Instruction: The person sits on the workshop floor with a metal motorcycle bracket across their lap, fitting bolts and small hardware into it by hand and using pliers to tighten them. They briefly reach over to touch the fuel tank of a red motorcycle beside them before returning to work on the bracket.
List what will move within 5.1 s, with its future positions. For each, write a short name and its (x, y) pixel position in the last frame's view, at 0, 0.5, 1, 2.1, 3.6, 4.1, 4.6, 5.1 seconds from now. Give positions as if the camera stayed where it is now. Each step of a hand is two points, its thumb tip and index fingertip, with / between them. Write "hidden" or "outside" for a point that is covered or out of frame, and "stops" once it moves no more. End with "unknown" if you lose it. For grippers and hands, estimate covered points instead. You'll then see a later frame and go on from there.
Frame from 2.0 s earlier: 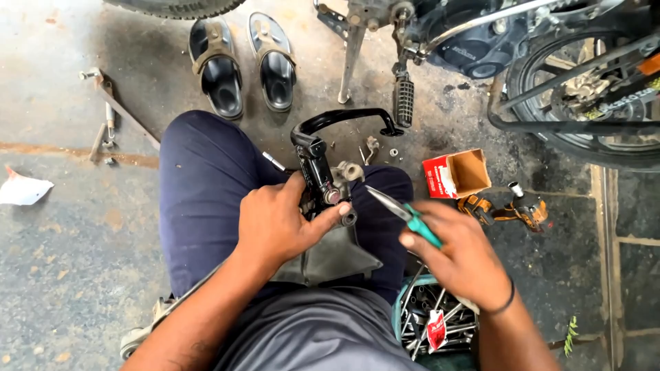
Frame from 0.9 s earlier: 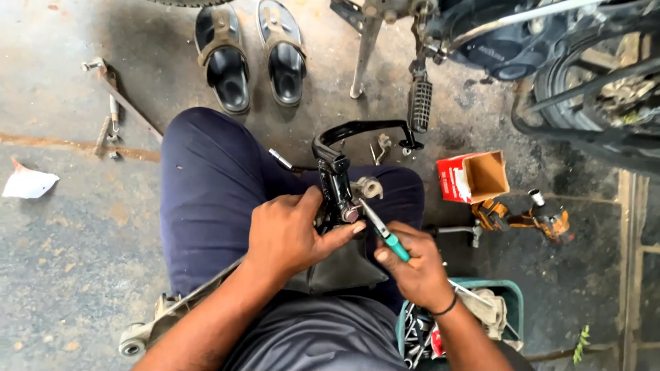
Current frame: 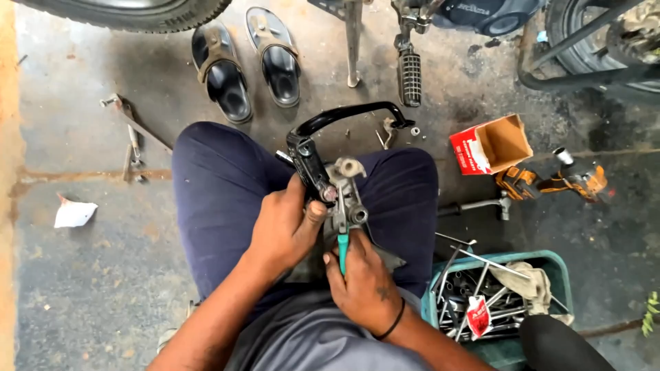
green-handled needle-nose pliers: (342, 234) (371, 249) (324, 242) (341, 249) (266, 220) (339, 207) (437, 165) (382, 227)
grey metal motorcycle bracket with black brake pedal: (315, 263) (324, 253) (298, 257) (303, 272) (320, 261) (323, 263) (326, 263) (326, 257)
left hand: (330, 208)/(311, 179) (283, 199)/(306, 195) (286, 196)/(297, 202) (286, 193)/(309, 192) (296, 242)/(322, 195) (298, 237)/(318, 190) (296, 244)/(325, 189) (299, 241)/(327, 188)
right hand: (331, 256)/(337, 250) (380, 284)/(367, 288) (331, 268)/(314, 279) (338, 269)/(338, 277) (325, 192)/(329, 177) (399, 211)/(389, 200) (412, 206)/(408, 204) (359, 251)/(371, 245)

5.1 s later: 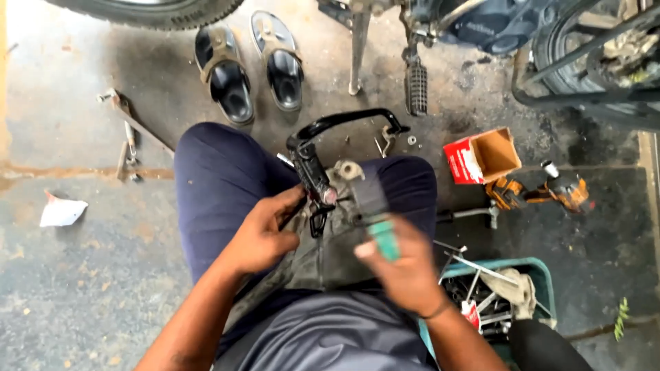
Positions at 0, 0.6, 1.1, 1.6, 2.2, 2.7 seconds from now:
green-handled needle-nose pliers: (379, 225) (343, 239) (342, 290) (480, 322) (481, 338) hidden
left hand: (295, 240)/(324, 186) (295, 238)/(323, 193) (290, 240)/(319, 193) (296, 239)/(308, 185) (285, 234)/(306, 184) (289, 221)/(301, 190)
right hand: (356, 249)/(367, 244) (338, 299)/(330, 290) (347, 322)/(351, 317) (469, 320)/(481, 318) (413, 273)/(417, 249) (392, 314)/(387, 273)

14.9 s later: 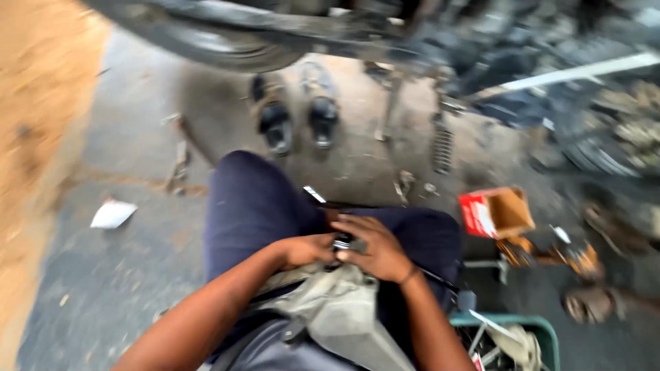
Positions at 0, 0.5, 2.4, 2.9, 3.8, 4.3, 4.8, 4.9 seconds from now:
grey metal motorcycle bracket with black brake pedal: (335, 299) (330, 300) (339, 243) (347, 271) (346, 286) (358, 283) stops
long thin metal brake rod with forked end: hidden hidden outside (621, 338) (490, 121) (331, 175) (307, 212) (307, 213)
left hand: (337, 265)/(350, 256) (329, 260)/(342, 249) (319, 240)/(326, 227) (345, 234)/(343, 214) (340, 231)/(339, 208) (359, 215)/(356, 207) (424, 185)/(427, 163) (420, 184)/(426, 164)
right hand: (342, 255)/(341, 221) (345, 251)/(344, 222) outside outside/(646, 309) (476, 112)/(474, 120) (353, 168)/(352, 166) (332, 205)/(334, 188) (328, 208)/(326, 192)

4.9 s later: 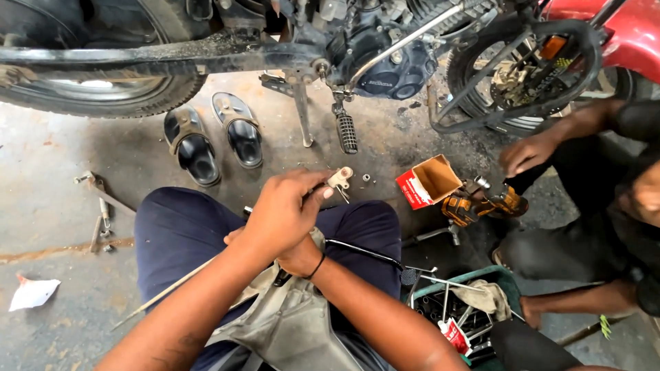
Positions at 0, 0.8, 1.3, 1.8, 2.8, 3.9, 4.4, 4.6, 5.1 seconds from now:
grey metal motorcycle bracket with black brake pedal: (287, 314) (291, 304) (290, 301) (287, 301) (292, 294) (284, 293) (280, 297) stops
long thin metal brake rod with forked end: (229, 250) (134, 284) (134, 269) (135, 283) (157, 282) (149, 280) stops
left hand: (329, 194)/(330, 173) (254, 271)/(267, 258) (244, 285)/(268, 265) (249, 281)/(273, 260) (253, 282)/(275, 258) (257, 277)/(274, 260) stops
right hand: (258, 235)/(254, 220) (292, 231)/(296, 214) (294, 229)/(296, 212) (296, 226)/(296, 211) (332, 184)/(334, 179) (293, 241)/(288, 236) (292, 260)/(277, 259) (287, 259)/(277, 257) (295, 259)/(280, 258)

